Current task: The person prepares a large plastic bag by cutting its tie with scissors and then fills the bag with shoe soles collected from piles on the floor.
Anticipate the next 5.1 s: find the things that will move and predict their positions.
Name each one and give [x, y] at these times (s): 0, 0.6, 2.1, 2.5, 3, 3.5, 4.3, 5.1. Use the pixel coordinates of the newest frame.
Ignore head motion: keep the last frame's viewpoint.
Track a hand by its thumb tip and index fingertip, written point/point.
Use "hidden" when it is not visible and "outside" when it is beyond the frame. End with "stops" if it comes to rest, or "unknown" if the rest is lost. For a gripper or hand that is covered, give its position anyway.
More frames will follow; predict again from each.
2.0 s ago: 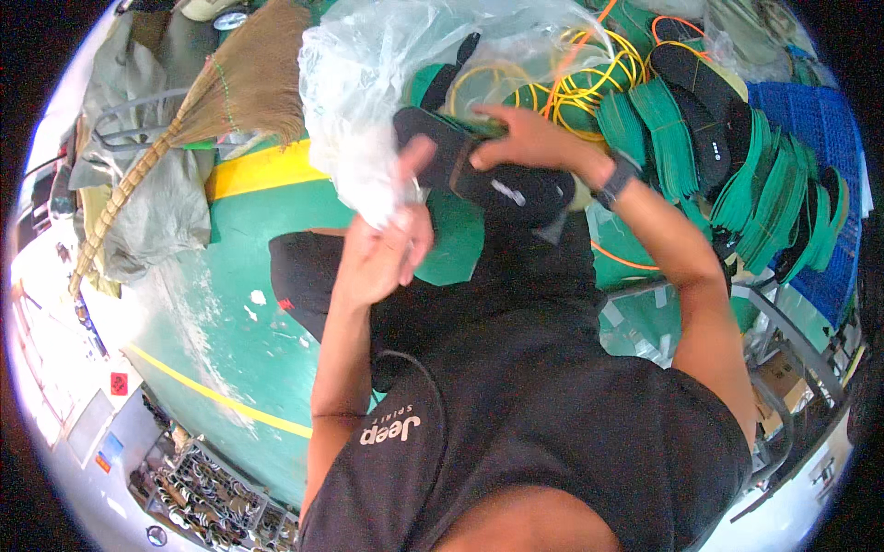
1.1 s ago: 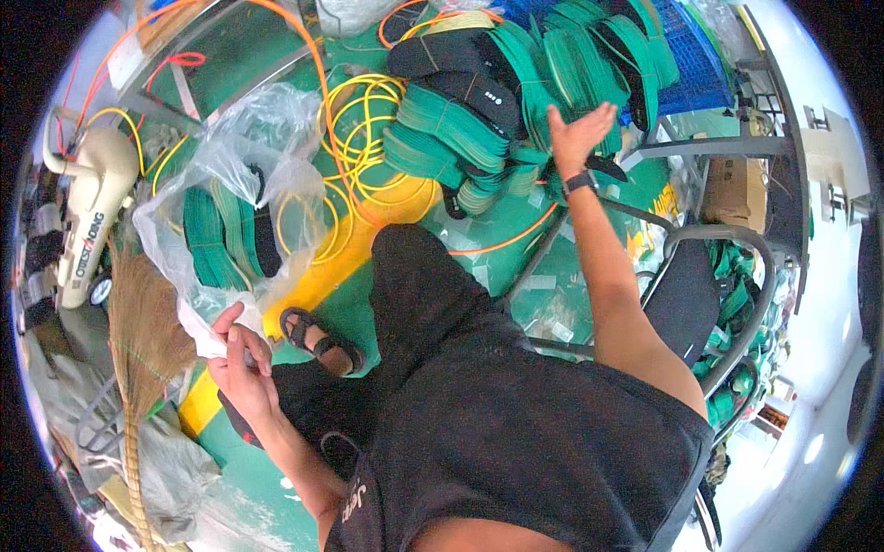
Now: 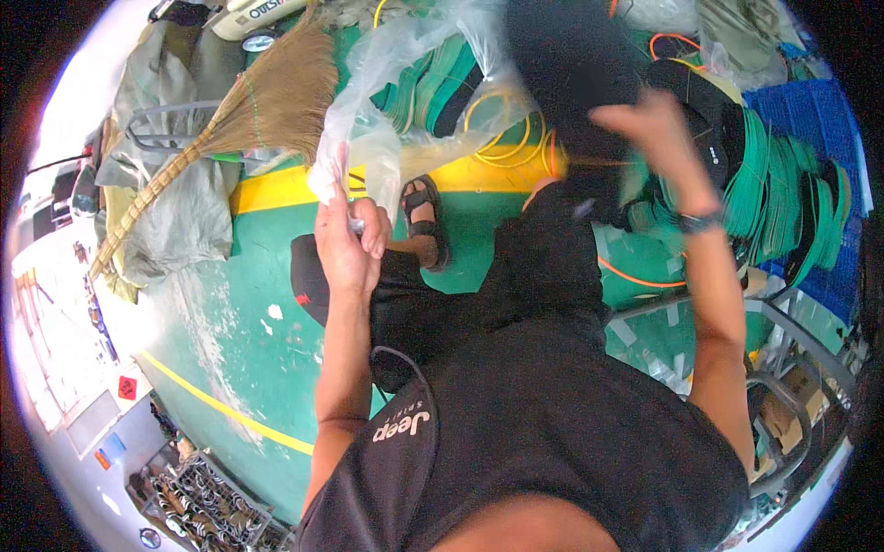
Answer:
large clear plastic bag: [412, 90] [441, 61] [453, 45] [443, 46] [425, 52] [376, 68] [447, 55] [397, 79]
bundle of black, green and beige insoles: [701, 96] [701, 96] [701, 96] [690, 90] [680, 94] [468, 113] hidden hidden
bundle of black, green and beige insoles: [709, 152] [709, 152] [709, 152] [709, 152] [709, 152] [709, 152] [705, 139] [675, 107]
left hand: [331, 187]/[348, 151] [353, 186]/[362, 167] [327, 134]/[326, 97] [334, 126]/[341, 110] [313, 135]/[305, 115] [347, 161]/[324, 125] [323, 124]/[329, 100] [314, 169]/[314, 145]
right hand: [603, 117]/[600, 104] outside [429, 106]/[422, 57] [676, 79]/[710, 67] [684, 116]/[699, 96] [490, 128]/[489, 104] [709, 123]/[738, 145] [671, 121]/[690, 105]

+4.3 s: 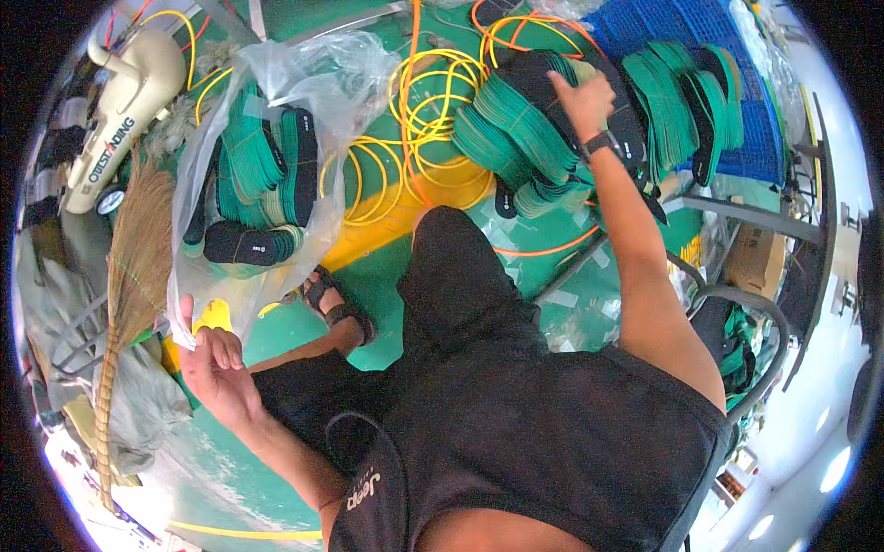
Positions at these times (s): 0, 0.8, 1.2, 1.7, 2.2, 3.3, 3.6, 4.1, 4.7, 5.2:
large clear plastic bag: [258, 186] [228, 244] [227, 208] [244, 212] [241, 229] [335, 213] [318, 217] [282, 272] [302, 242] [295, 225]
bundle of black, green and beige insoles: [555, 94] [509, 91] [235, 201] [297, 181] stops
bundle of black and green insoles: [525, 127] [525, 127] [525, 127] [525, 127] [525, 127] [520, 119] [510, 113] [516, 96] [256, 208] [233, 220]
left hand: [198, 335]/[188, 299] [217, 367]/[204, 342] [206, 358]/[212, 344] [215, 364]/[215, 345] [234, 384]/[238, 367] [204, 400]/[206, 378] [203, 387]/[203, 364] [224, 405]/[182, 368] [242, 436]/[223, 377] [221, 396]/[226, 377]
right hand: [553, 75]/[592, 80] [512, 108]/[526, 75] [235, 202]/[244, 182] [288, 155]/[326, 95] [284, 185]/[292, 178] [526, 121]/[555, 98] [515, 123]/[511, 92] [516, 108]/[533, 62] [257, 190]/[235, 155] [481, 164]/[507, 123]

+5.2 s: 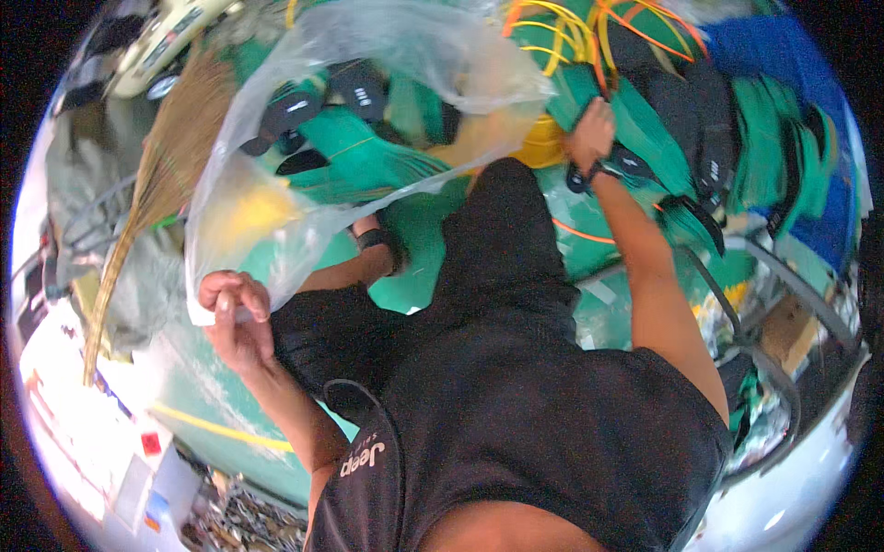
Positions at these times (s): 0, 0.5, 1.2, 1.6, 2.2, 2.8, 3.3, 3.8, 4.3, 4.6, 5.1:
large clear plastic bag: [352, 131] [342, 148] [305, 224] [343, 163] [375, 148] [281, 214] [297, 175] [373, 119] [392, 109] [381, 109] [334, 133]
bundle of black and green insoles: [575, 99] [563, 111] [384, 185] [309, 157] [299, 150] [299, 150] hidden hidden hidden hidden hidden
bundle of black and green insoles: hidden hidden hidden [620, 188] [611, 171] [422, 136] [340, 133] stops
bundle of black and green insoles: hidden hidden hidden [653, 140] [653, 140] [653, 140] [653, 140] [653, 140] [646, 134] [645, 132] [627, 77]
left hand: [221, 297]/[232, 278] [216, 322]/[229, 313] [213, 328]/[199, 260] [206, 318]/[201, 256] [222, 280]/[242, 249] [222, 320]/[198, 259] [221, 335]/[202, 260] [219, 291]/[215, 233] [218, 282]/[232, 242] [226, 287]/[236, 269] [221, 305]/[172, 271]
right hand: [564, 130]/[603, 98] [557, 136]/[598, 106] [375, 218]/[342, 151] [368, 156]/[363, 108] [643, 164]/[628, 152] [471, 158]/[470, 60] [415, 33]/[425, 10] [655, 62]/[650, 83] [655, 157]/[633, 141] [674, 146]/[652, 131] [670, 109]/[652, 78]

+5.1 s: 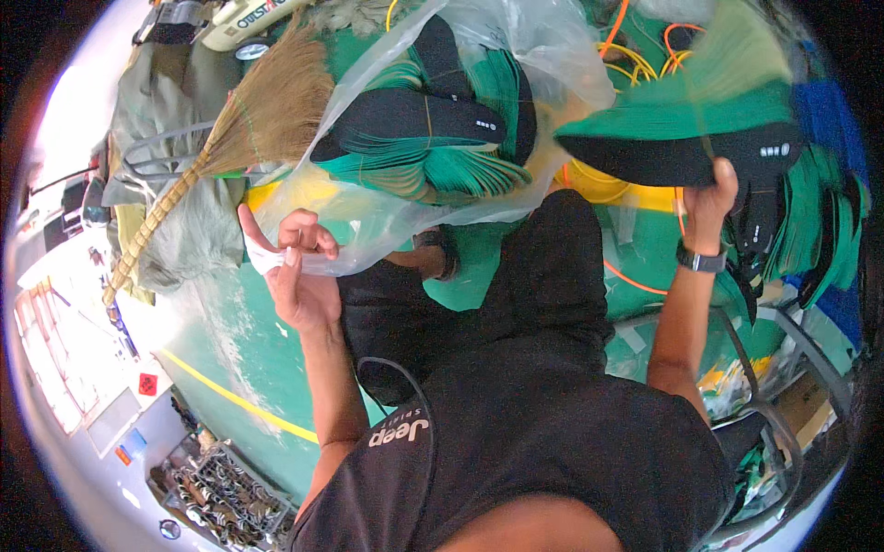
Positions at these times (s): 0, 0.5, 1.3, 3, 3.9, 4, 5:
large clear plastic bag: [428, 124] [381, 124] [422, 129] [506, 136] [446, 206] [435, 211] [377, 212]
bundle of black and green insoles: [684, 124] [417, 56] [457, 61] hidden hidden hidden hidden
bundle of black and green insoles: hidden hidden hidden [731, 287] [771, 126] [732, 101] [410, 62]
left hand: [287, 245]/[242, 207] [280, 271]/[260, 205] [264, 265]/[272, 219] [320, 248]/[329, 235] [301, 347]/[273, 269] [295, 347]/[274, 269] [314, 354]/[296, 244]
right hand: [719, 161]/[707, 131] [442, 71]/[399, 44] [527, 62]/[531, 71] [719, 292]/[727, 285] [681, 158]/[751, 120] [644, 153]/[732, 90] [458, 58]/outside

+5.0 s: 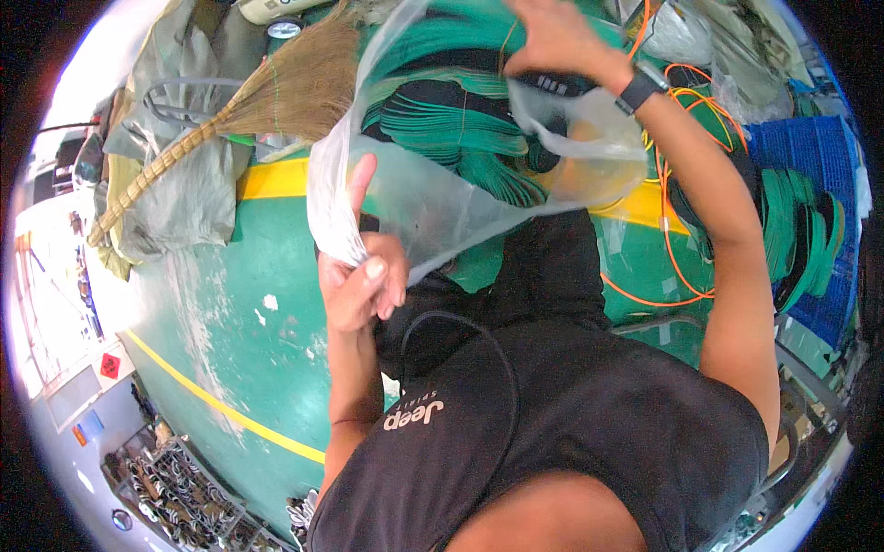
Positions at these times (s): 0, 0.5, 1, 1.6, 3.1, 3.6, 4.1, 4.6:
large clear plastic bag: [463, 138] [442, 124] [478, 131] [557, 114] [531, 130] [515, 141] [538, 114] [528, 119]
bundle of black and green insoles: [477, 48] [455, 162] [460, 127] [541, 78] [541, 78] hidden hidden hidden
bundle of black and green insoles: hidden hidden hidden hidden [823, 141] [454, 109] [535, 150] [588, 159]
left hand: [376, 260]/[359, 168] [399, 237]/[368, 140] [361, 212]/[329, 130] [391, 183]/[375, 103] [329, 247]/[340, 170] [304, 280]/[372, 184] [318, 224]/[343, 128] [343, 196]/[367, 129]
right hand: [509, 56]/outside [432, 173]/[437, 120] [507, 162]/[501, 113] [712, 127]/[722, 131] [811, 155]/[828, 144] [489, 119]/[453, 74] [549, 176]/[524, 147] [695, 202]/[705, 198]

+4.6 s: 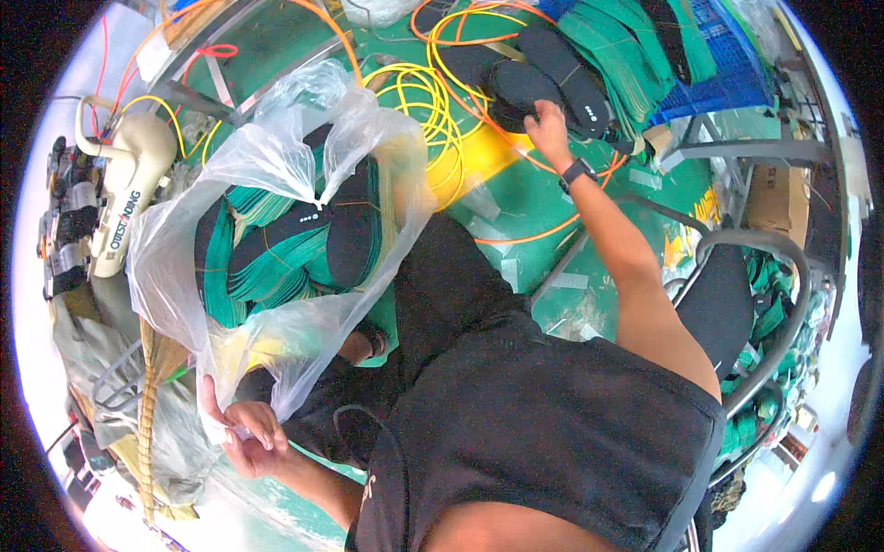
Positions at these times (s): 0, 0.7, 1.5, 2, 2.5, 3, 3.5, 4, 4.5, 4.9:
large clear plastic bag: [283, 248] [298, 226] [297, 217] [286, 239] [288, 253] [276, 338] [280, 253] [290, 222] [295, 223] [295, 237]
bundle of black and green insoles: [470, 65] [473, 66] [476, 72] [486, 54] [512, 10] [254, 278] [307, 259] stops
bundle of black, green and beige insoles: [684, 39] [684, 39] [684, 39] [684, 39] [684, 39] [684, 39] [684, 39] [645, 3] [638, 18] [614, 19]
left hand: [224, 435]/[202, 375] [223, 380]/[229, 351] [225, 367]/[234, 335] [238, 415]/[247, 400] [266, 442]/[259, 422] [254, 480]/[230, 409] [239, 420]/[207, 366] [247, 356]/[236, 315] [251, 374]/[246, 340] [259, 424]/[252, 389]
right hand: [525, 113]/[532, 100] [488, 77]/[506, 47] [483, 85]/[498, 48] [488, 74]/[505, 46] [519, 2]/outside [258, 305]/[210, 256] [478, 95]/[479, 85] [655, 30]/[680, 30] [635, 23]/[657, 24] [612, 24]/[642, 24]

